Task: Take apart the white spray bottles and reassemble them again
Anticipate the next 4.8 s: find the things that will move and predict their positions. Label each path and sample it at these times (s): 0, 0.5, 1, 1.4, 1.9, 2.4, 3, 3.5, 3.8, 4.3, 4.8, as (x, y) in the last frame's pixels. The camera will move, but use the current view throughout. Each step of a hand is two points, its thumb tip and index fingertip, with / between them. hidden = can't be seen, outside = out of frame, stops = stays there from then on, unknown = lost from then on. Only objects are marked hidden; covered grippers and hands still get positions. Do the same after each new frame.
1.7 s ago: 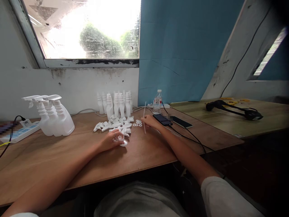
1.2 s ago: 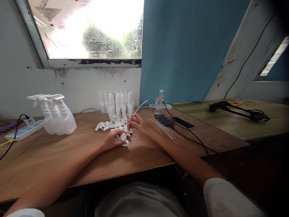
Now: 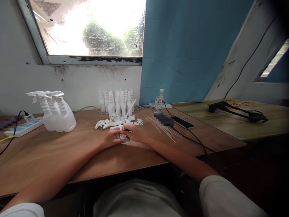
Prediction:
white trigger spray head: (124, 139) (130, 142) (138, 146) (144, 156) (145, 163) (149, 135) (148, 105) (132, 99) (128, 98) (125, 98) (124, 99)
thin white dip tube: (129, 113) (135, 108) (149, 117) (138, 124) (134, 133) (138, 118) hidden hidden hidden hidden hidden
white plastic bottle: (112, 105) (112, 105) (111, 105) (109, 90) (117, 93) (118, 105) (125, 125) (127, 127) stops
left hand: (126, 140)/(125, 136) (117, 121)/(118, 121) (112, 108)/(109, 105) (104, 95)/(108, 87) (110, 95)/(118, 89) (111, 104)/(118, 100) (119, 125)/(124, 118) (127, 116)/(122, 109) (129, 103)/(126, 97) (121, 99)/(115, 99) (120, 100)/(113, 100)
right hand: (122, 132)/(127, 134) (130, 131)/(130, 136) (139, 136)/(137, 141) (139, 141)/(140, 148) (138, 147)/(142, 154) (141, 125)/(143, 128) (128, 110)/(129, 107) (120, 98)/(121, 96) (114, 94)/(115, 93) (123, 104)/(122, 101) (124, 109)/(121, 107)

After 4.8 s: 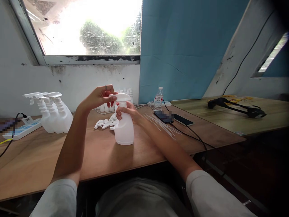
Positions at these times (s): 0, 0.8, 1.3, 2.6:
left hand: (118, 99)/(111, 99) (120, 101)/(112, 100) (122, 101)/(113, 101) (120, 101)/(123, 101)

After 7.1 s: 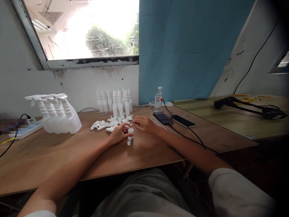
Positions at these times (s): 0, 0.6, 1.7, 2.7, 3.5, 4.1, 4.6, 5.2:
thin white dip tube: hidden hidden hidden (138, 104) (135, 108) (135, 109) (132, 107) (128, 112)
small white ring gasket: (133, 123) (129, 131) hidden hidden hidden hidden hidden hidden
left hand: (132, 135)/(130, 128) (128, 138)/(129, 133) (131, 139)/(131, 133) (134, 142)/(133, 136) stops
right hand: (134, 124)/(132, 125) (132, 136)/(130, 133) (151, 119)/(153, 121) (135, 116)/(135, 115) (129, 127)/(131, 129) (128, 129)/(130, 131) stops

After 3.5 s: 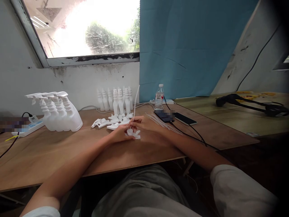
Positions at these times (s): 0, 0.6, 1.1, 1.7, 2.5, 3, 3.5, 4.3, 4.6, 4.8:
white trigger spray head: (134, 134) (134, 134) (134, 134) (134, 133) (130, 134) (141, 129) (143, 124) (144, 111) (142, 112) (145, 110)
thin white dip tube: (135, 105) (136, 106) (133, 104) (128, 109) (127, 113) (123, 112) (125, 112) (130, 108) hidden hidden
white plastic bottle: (116, 104) (116, 104) (116, 104) (116, 104) (115, 103) (101, 109) (100, 108) (104, 108) (115, 111) (119, 112)
left hand: (135, 138)/(134, 132) (135, 139)/(134, 133) (135, 139)/(134, 133) (135, 139)/(135, 133) (116, 110)/(113, 107) (96, 114)/(95, 109) (92, 112)/(92, 107) (96, 112)/(98, 106) (108, 114)/(111, 108) (110, 115)/(113, 109)
right hand: (130, 124)/(131, 127) (129, 126)/(131, 128) (129, 126)/(131, 129) (127, 127)/(132, 129) (128, 137)/(128, 132) (137, 127)/(130, 118) (141, 123)/(134, 116) (144, 113)/(140, 107) (141, 114)/(137, 109) (142, 113)/(139, 104)

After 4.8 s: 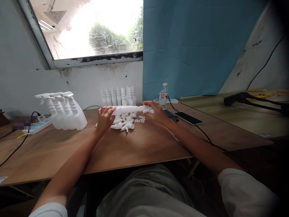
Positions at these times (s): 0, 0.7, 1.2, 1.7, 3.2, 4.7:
white trigger spray head: (149, 110) (147, 89) (137, 93) (134, 92) (136, 95) (138, 95)
white plastic bottle: (123, 111) (143, 122) (138, 123) (137, 123) (139, 125) (140, 126)
left hand: (114, 115)/(116, 108) (141, 130)/(136, 122) (138, 94)/(137, 91) (135, 92)/(133, 92) (138, 96)/(136, 93) (139, 132)/(138, 127)
right hand: (145, 112)/(143, 104) (144, 96)/(148, 82) (134, 100)/(133, 98) (138, 101)/(134, 100) (135, 102)/(134, 98) (133, 108)/(133, 108)

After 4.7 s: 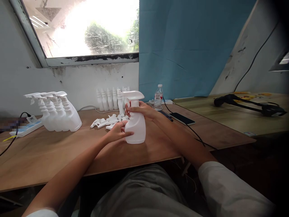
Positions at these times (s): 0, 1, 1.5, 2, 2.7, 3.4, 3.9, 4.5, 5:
white trigger spray head: (133, 96) (74, 88) (67, 94) (64, 93) (61, 94) (65, 94) stops
white plastic bottle: (135, 127) (80, 113) (77, 116) (75, 115) (73, 115) (75, 115) stops
left hand: (134, 133)/(134, 127) (82, 116)/(75, 111) (82, 120)/(70, 118) (78, 120)/(67, 117) (76, 120)/(64, 118) (77, 121)/(65, 120) (79, 117)/(73, 117) (112, 128)/(112, 127) (113, 130)/(114, 125)
right hand: (129, 108)/(129, 108) (139, 111)/(139, 110) (137, 114)/(137, 115) (137, 116)/(136, 116) (137, 116)/(136, 117) (138, 122)/(137, 123) (139, 123)/(136, 122) (139, 124)/(137, 123) (139, 125)/(138, 125)

